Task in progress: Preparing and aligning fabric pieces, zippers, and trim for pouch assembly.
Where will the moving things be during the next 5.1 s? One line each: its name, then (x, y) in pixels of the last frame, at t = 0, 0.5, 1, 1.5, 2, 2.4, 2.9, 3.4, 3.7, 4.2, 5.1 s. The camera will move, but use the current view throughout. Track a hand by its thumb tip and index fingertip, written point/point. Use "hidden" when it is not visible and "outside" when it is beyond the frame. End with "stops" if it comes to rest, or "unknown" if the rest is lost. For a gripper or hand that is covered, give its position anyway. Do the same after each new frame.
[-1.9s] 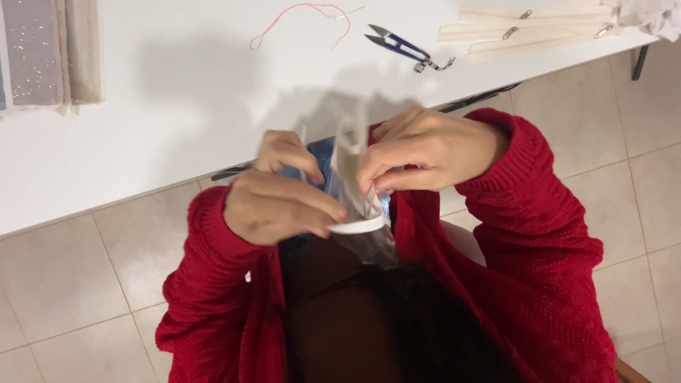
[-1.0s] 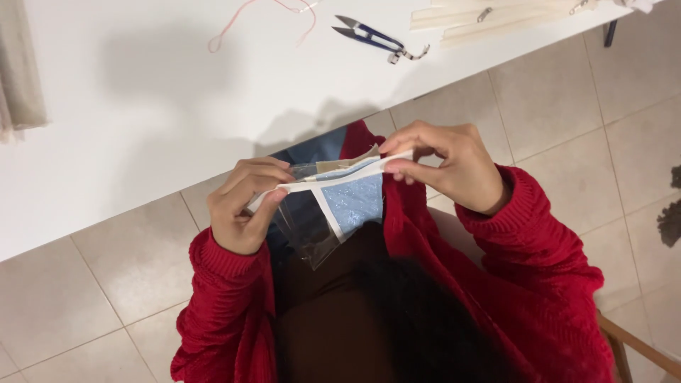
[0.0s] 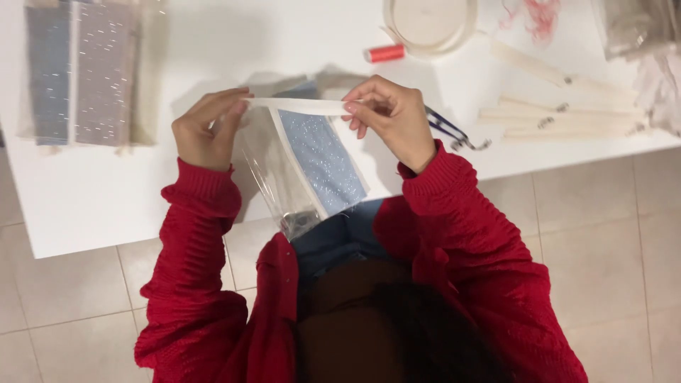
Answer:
clear vinyl pouch with blue glitter panel: (303, 162) (280, 130) stops
white binding tape strip: (300, 105) (251, 118) (257, 18) (241, 39) (239, 44) (323, 107) (381, 228) (374, 252) (355, 222) (350, 216) (351, 211)
left hand: (245, 103)/(250, 105) (210, 78)/(208, 92) (206, 13)/outside (273, 90)/(264, 69) (263, 45)/(258, 40) (328, 116)/(329, 123) (368, 234)/(365, 235) (363, 254)/(369, 260) (357, 220)/(353, 219) (343, 222)/(343, 214) (347, 217)/(341, 221)
right hand: (349, 107)/(349, 100) (353, 221)/(340, 209) (438, 354)/(436, 323) (466, 326)/(427, 318) (365, 142)/(361, 122) (341, 109)/(313, 98) (385, 185)/(364, 200) (371, 271)/(372, 261) (352, 233)/(357, 208) (353, 218)/(351, 214) (350, 217)/(357, 218)

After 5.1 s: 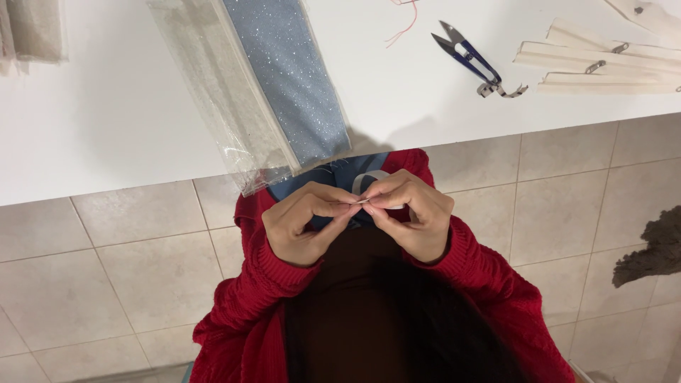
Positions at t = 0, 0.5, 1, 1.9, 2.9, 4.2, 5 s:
clear vinyl pouch with blue glitter panel: (261, 85) (261, 85) (261, 85) (261, 85) (261, 85) (261, 85) (257, 59)
white binding tape strip: (364, 196) (363, 203) (370, 203) (368, 210) (336, 238) outside (59, 10)
left hand: (359, 204)/(353, 210) (359, 214)/(343, 192) (346, 212)/(344, 213) (333, 217)/(323, 220) (374, 218)/(367, 217) outside (258, 141)/(252, 127)
right hand: (363, 202)/(371, 204) (368, 203)/(378, 208) (378, 199)/(387, 201) (395, 200)/(404, 202) (386, 215)/(393, 217) (407, 178)/(417, 178) (326, 109)/(323, 91)

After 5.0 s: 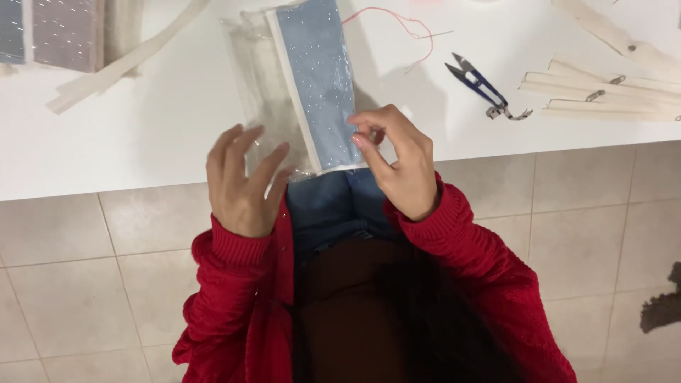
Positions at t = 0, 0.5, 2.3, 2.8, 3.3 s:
clear vinyl pouch with blue glitter panel: (297, 90) (331, 134) (455, 260) (388, 205) (381, 207)
needle with red thread: (410, 26) (410, 26) (429, 64) (387, 54) (380, 56)
left hand: (290, 160)/(287, 147) (292, 203)/(298, 205) (402, 175)/(421, 141) (349, 64)/(352, 52) (354, 62)/(355, 64)
right hand: (353, 134)/(352, 119) (421, 185)/(427, 139) (508, 246)/(406, 198) (349, 255)/(348, 206) (424, 86)/(422, 63)

